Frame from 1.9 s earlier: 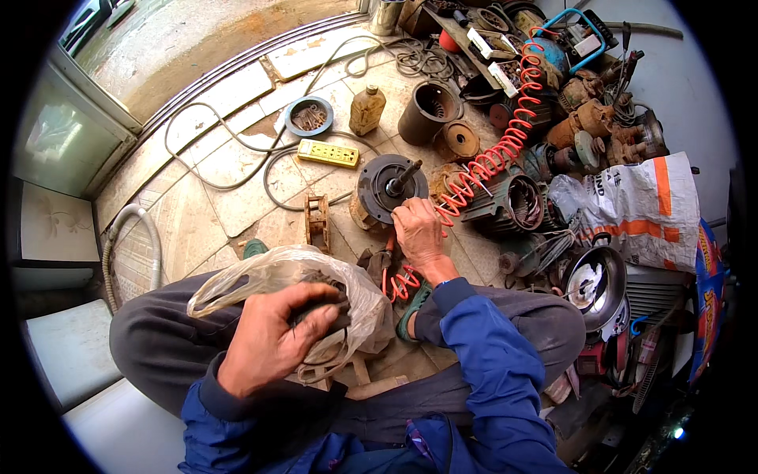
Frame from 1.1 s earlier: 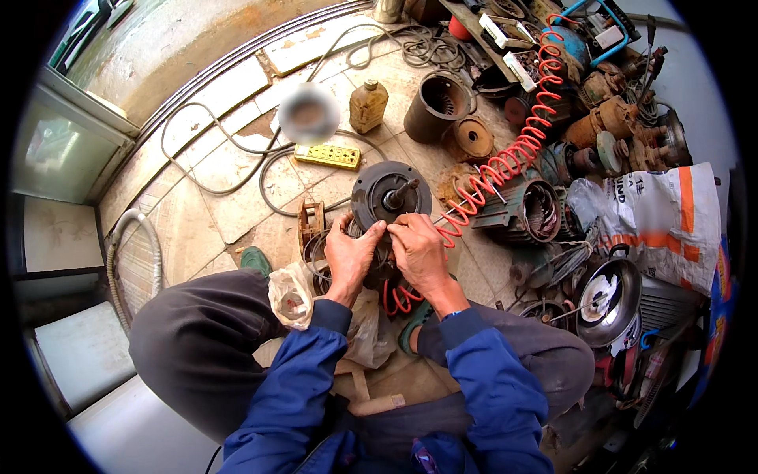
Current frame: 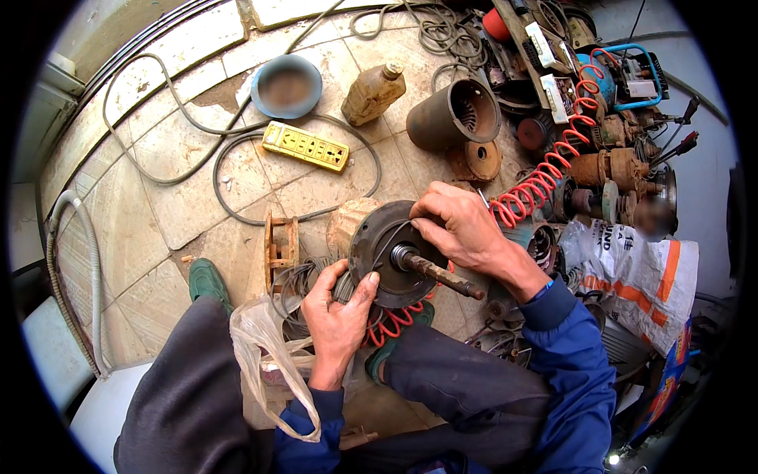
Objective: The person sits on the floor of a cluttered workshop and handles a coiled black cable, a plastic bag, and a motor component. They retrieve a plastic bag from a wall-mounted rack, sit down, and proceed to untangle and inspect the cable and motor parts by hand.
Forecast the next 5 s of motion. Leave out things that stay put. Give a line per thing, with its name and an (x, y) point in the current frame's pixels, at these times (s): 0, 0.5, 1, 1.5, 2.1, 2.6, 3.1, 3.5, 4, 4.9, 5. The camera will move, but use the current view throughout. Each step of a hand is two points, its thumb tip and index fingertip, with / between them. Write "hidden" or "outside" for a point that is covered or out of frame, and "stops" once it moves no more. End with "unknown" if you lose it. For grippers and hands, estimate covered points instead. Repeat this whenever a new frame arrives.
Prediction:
left hand: (374, 275)/(354, 263) (370, 272)/(354, 265) (372, 274)/(355, 264) (374, 280)/(355, 268) (371, 279)/(354, 266) (373, 278)/(352, 266) (374, 279)/(352, 266) (377, 280)/(353, 267) (382, 283)/(354, 267) (388, 295)/(353, 267) (388, 294)/(354, 267)
right hand: (421, 224)/(422, 217) (410, 217)/(411, 209) (442, 230)/(442, 223) (445, 262)/(446, 257) (439, 286)/(443, 277) (434, 283)/(441, 280) (429, 287)/(437, 285) (430, 289)/(437, 288) (427, 298)/(424, 289) (428, 292)/(437, 286) (428, 290)/(436, 284)

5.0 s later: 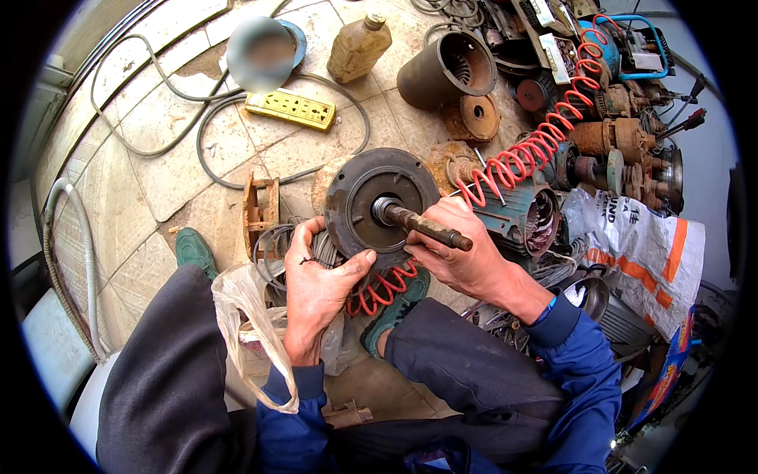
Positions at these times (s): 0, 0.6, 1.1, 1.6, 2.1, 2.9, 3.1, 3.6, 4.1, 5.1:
translucent plastic bag: (259, 327) (259, 326) (285, 339) outside stops
bundle of black cable coils: (297, 255) (303, 255) (326, 274) (286, 435) (308, 472) (293, 466) (308, 466) (306, 458) (309, 473) outside
left hand: (373, 254)/(336, 225) (368, 250)/(335, 224) (344, 244)/(322, 222) (293, 450)/(270, 377) outside/(286, 441) outside/(258, 415) (316, 473)/(298, 410) (311, 471)/(285, 401) outside/(278, 410) outside/(221, 454)
right hand: (417, 250)/(425, 243) (433, 222)/(444, 224) (473, 222)/(480, 211) (441, 427)/(441, 408) (355, 453)/(357, 439) (358, 458)/(373, 457) outside/(343, 472) (357, 460)/(349, 452) (415, 466)/(410, 465) outside

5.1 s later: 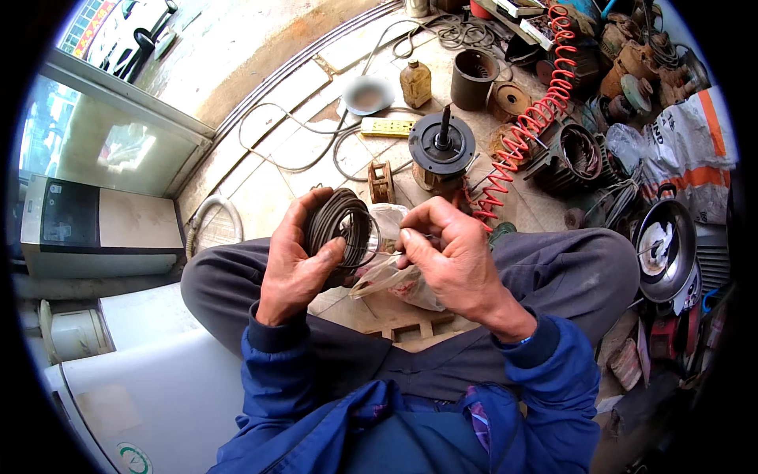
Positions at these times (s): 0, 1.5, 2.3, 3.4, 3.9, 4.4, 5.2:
bundle of black cable coils: (340, 235) (329, 227) (284, 241) (318, 228) (314, 232) stops
left hand: (342, 241)/(332, 193) (285, 212)/(299, 156) (161, 229)/(222, 125) (269, 194)/(271, 170) (265, 202)/(275, 176) (258, 202)/(270, 172) (276, 207)/(278, 185)
right hand: (404, 235)/(404, 229) (492, 171)/(488, 165) (365, 266)/(336, 228) (387, 281)/(370, 280) (389, 271)/(374, 268) (372, 285)/(359, 275) (390, 287)/(376, 279)

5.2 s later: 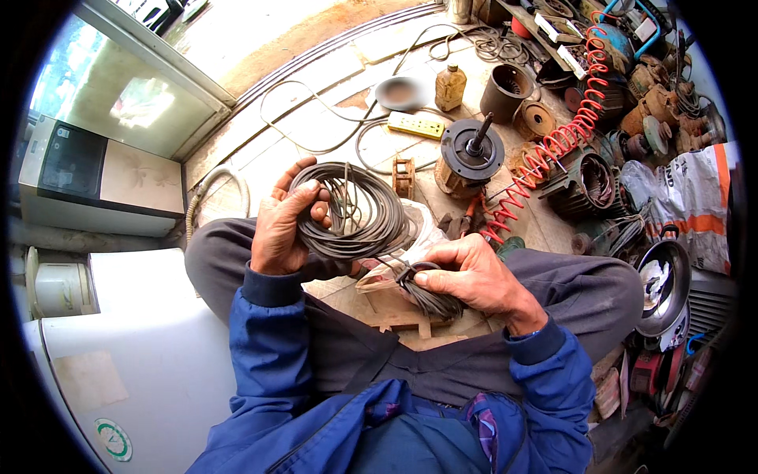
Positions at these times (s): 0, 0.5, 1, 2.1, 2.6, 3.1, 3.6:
bundle of black cable coils: (347, 216) (339, 216) (334, 211) (312, 193) (321, 193) (331, 197) (335, 196)
left hand: (312, 182)/(314, 160) (300, 182)/(305, 155) (282, 180)/(290, 148) (244, 161)/(263, 143) (253, 159)/(272, 137) (280, 156)/(293, 147) (274, 164)/(283, 146)
right hand: (420, 280)/(405, 270) (423, 259)/(411, 260) (419, 263)/(414, 255) (385, 237)/(388, 222) (385, 237)/(385, 223) (398, 259)/(391, 244) (429, 231)/(430, 223)

